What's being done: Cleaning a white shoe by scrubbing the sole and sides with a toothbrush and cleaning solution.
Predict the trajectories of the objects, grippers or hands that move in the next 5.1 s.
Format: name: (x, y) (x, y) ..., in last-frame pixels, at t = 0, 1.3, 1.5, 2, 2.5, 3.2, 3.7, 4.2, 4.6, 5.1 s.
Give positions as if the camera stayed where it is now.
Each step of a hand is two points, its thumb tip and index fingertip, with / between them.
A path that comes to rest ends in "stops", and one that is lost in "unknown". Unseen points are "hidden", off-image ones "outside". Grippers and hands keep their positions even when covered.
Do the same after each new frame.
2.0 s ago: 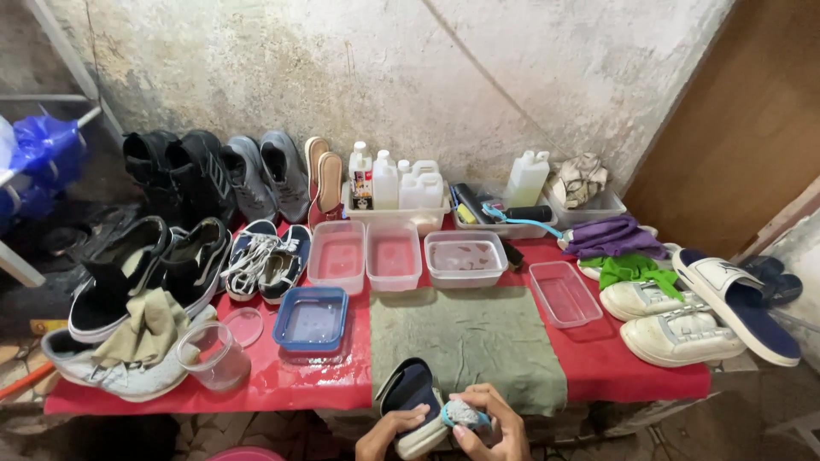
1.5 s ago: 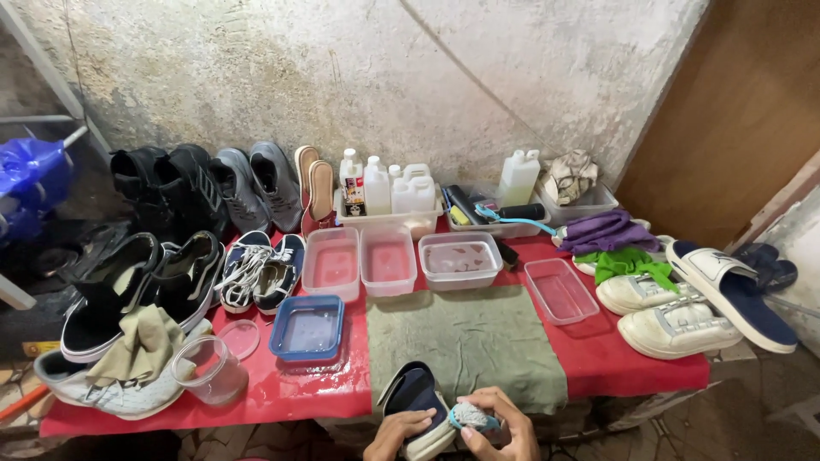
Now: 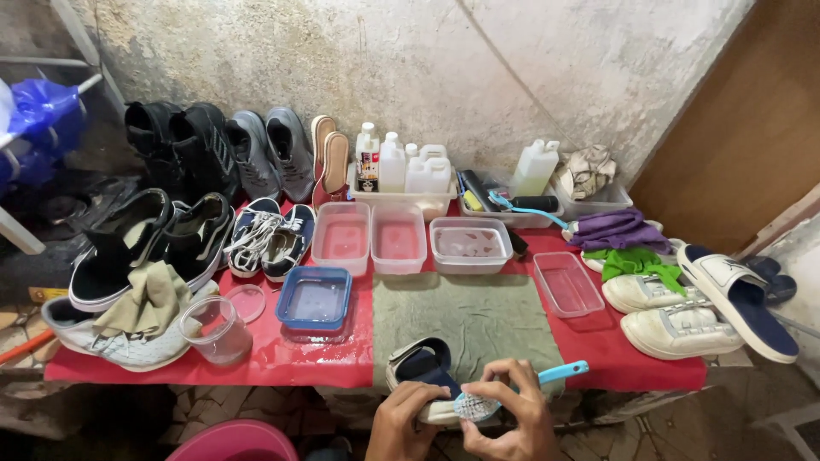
blue-handled scrub brush: (519, 388) (522, 388) (501, 390) (475, 393) (471, 399) (469, 401) (471, 396) (503, 388) (492, 388) (493, 393)
left hand: (449, 411)/(449, 394) (443, 413)/(440, 393) (438, 408)/(439, 390) (422, 411)/(431, 406) (417, 418)/(428, 412) (418, 417)/(427, 408) (411, 415)/(424, 401) (428, 408)/(438, 388) (445, 412)/(443, 393) (439, 420)/(448, 394)
right hand: (465, 416)/(464, 387) (476, 418)/(472, 390) (470, 409)/(465, 384) (459, 403)/(454, 383) (458, 411)/(450, 388) (456, 411)/(450, 388) (459, 402)/(456, 383) (471, 406)/(467, 377) (454, 416)/(447, 387) (441, 422)/(437, 392)

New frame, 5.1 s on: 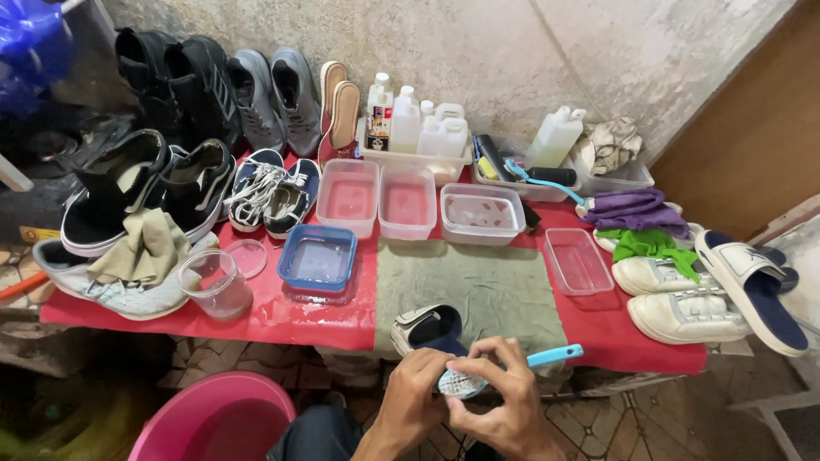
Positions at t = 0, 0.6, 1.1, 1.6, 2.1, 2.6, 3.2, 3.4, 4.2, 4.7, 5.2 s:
white and navy slide sandal: (433, 343) (439, 348) (437, 349) (435, 347) (436, 346) (441, 345) (444, 344) (424, 337) (389, 326) (430, 329) (451, 320)
blue-handled scrub brush: (507, 370) (523, 370) (517, 368) (506, 374) (506, 377) (525, 382) (520, 384) (497, 373) (423, 340) (490, 355) (511, 340)
left hand: (446, 391)/(457, 366) (446, 389)/(455, 359) (443, 392)/(452, 354) (450, 394)/(453, 359) (446, 392)/(450, 359) (453, 388)/(455, 364) (458, 392)/(460, 363) (437, 371)/(434, 355) (381, 360)/(395, 350) (442, 366)/(447, 352) (453, 345)/(464, 337)
right hand: (450, 395)/(449, 366) (486, 393)/(481, 366) (478, 390)/(474, 363) (461, 400)/(459, 369) (456, 398)/(457, 370) (469, 389)/(475, 360) (471, 388)/(480, 360) (472, 374)/(475, 352) (408, 343)/(393, 340) (464, 365)/(460, 346) (484, 341)/(482, 324)

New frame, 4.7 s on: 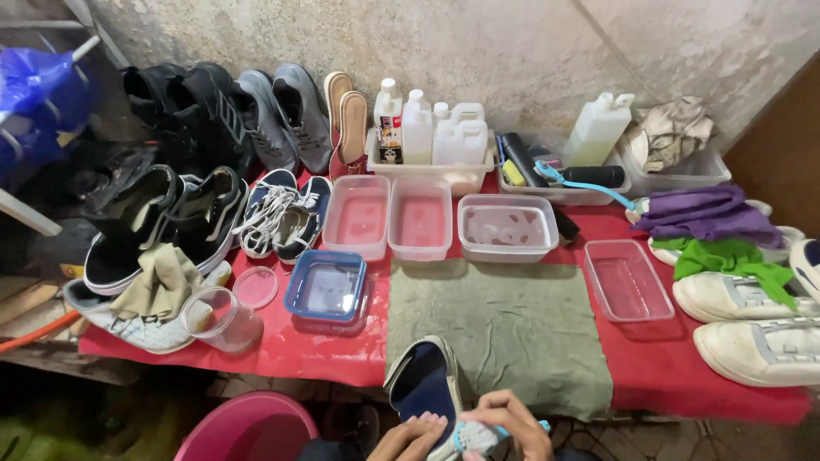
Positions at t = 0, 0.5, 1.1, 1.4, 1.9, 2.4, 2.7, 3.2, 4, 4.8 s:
white and navy slide sandal: (428, 392) (452, 381) (420, 376) (392, 379) (418, 391) (411, 403) stops
blue-handled scrub brush: (497, 433) (529, 405) (482, 409) (453, 413) (501, 439) (491, 437) (471, 444) (471, 429) (490, 414) (467, 429)
left hand: (440, 441)/(448, 421) (453, 415)/(468, 405) (428, 417)/(443, 405) (413, 425)/(412, 408) (447, 433)/(447, 413) (423, 450)/(432, 431) (414, 454)/(417, 437) (422, 444)/(409, 439) (425, 460)/(418, 438) (420, 456)/(414, 440)
right hand: (464, 445)/(460, 419) (495, 406)/(493, 384) (449, 417)/(439, 407) (418, 420)/(425, 394) (450, 438)/(451, 405) (455, 444)/(458, 410) (438, 460)/(437, 426) (441, 447)/(438, 413) (445, 420)/(445, 395) (436, 452)/(425, 419)

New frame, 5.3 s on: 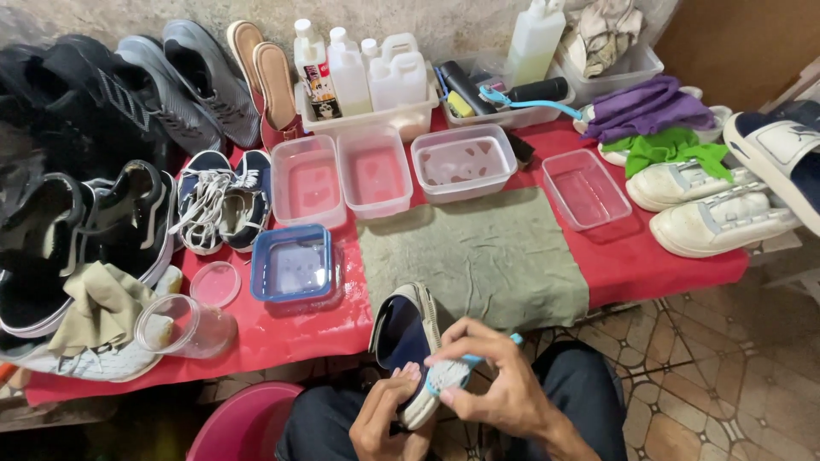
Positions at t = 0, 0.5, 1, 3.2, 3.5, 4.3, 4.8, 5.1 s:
white and navy slide sandal: (409, 348) (403, 346) (404, 347) (392, 319) (420, 312) (428, 320) (420, 316) (440, 300)
blue-handled scrub brush: (471, 361) (466, 354) (471, 345) hidden hidden (494, 166) (512, 151) (528, 183)
left hand: (435, 393)/(422, 390) (423, 384)/(412, 385) (432, 384)/(412, 388) (409, 347)/(395, 317) (411, 349)/(398, 329) (413, 377)/(402, 348) (409, 351)/(400, 340) (430, 335)/(418, 323)
right hand: (441, 393)/(427, 364) (443, 383)/(428, 356) (441, 371)/(430, 343) unknown

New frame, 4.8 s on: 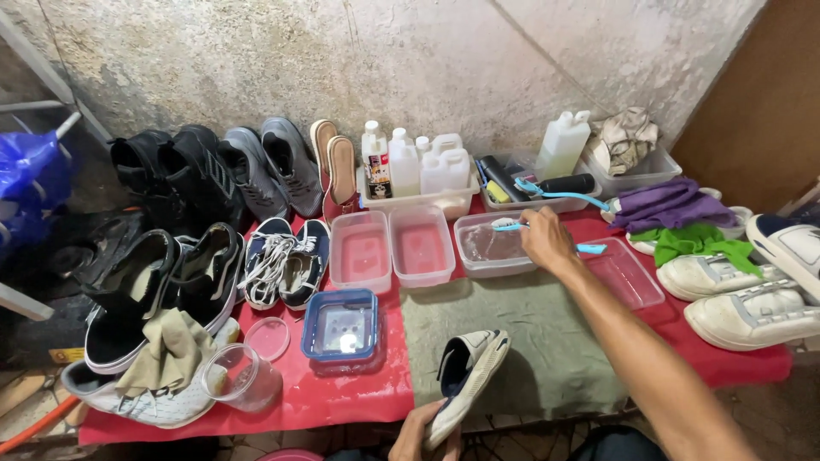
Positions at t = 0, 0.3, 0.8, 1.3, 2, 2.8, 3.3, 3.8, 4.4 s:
white and navy slide sandal: (468, 382) (487, 368) (491, 349) (484, 353) (486, 355) (479, 346) stops
blue-handled scrub brush: (546, 238) (560, 268) (606, 288) (659, 305) (661, 301) (498, 407) (488, 423) (481, 435) (501, 408)
left hand: (456, 415)/(449, 403) (477, 400)/(466, 388) (468, 391)/(459, 370) (442, 406)/(438, 377) (446, 403)/(439, 380) (444, 398)/(437, 380) (440, 419)/(438, 392) stops
right hand: (522, 229)/(521, 221) (540, 254)/(538, 245) (584, 269)/(582, 258) (634, 286)/(642, 285) (629, 283)/(632, 277) (472, 399)/(472, 366) (457, 404)/(463, 379) (450, 411)/(453, 381) (471, 395)/(474, 369)

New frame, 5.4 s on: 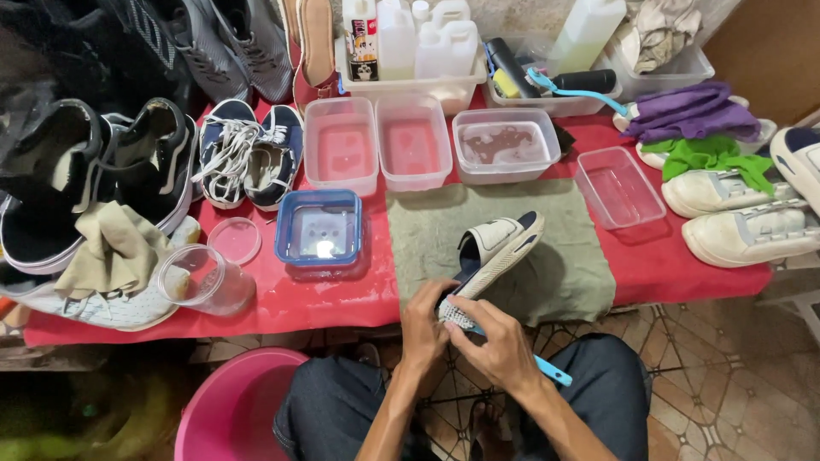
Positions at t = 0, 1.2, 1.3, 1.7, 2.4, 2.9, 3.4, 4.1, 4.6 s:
blue-handled scrub brush: (500, 343) (505, 348) (511, 337) (502, 341) (508, 315) (524, 323) (504, 328) (520, 323) (533, 334)
right hand: (455, 320)/(456, 291) (461, 315)/(463, 293) (468, 308)/(471, 286) (454, 320)/(458, 292) (467, 303)/(472, 276) (473, 300)/(478, 275) (464, 308)/(468, 283) (476, 304)/(482, 276) (487, 307)/(490, 280)

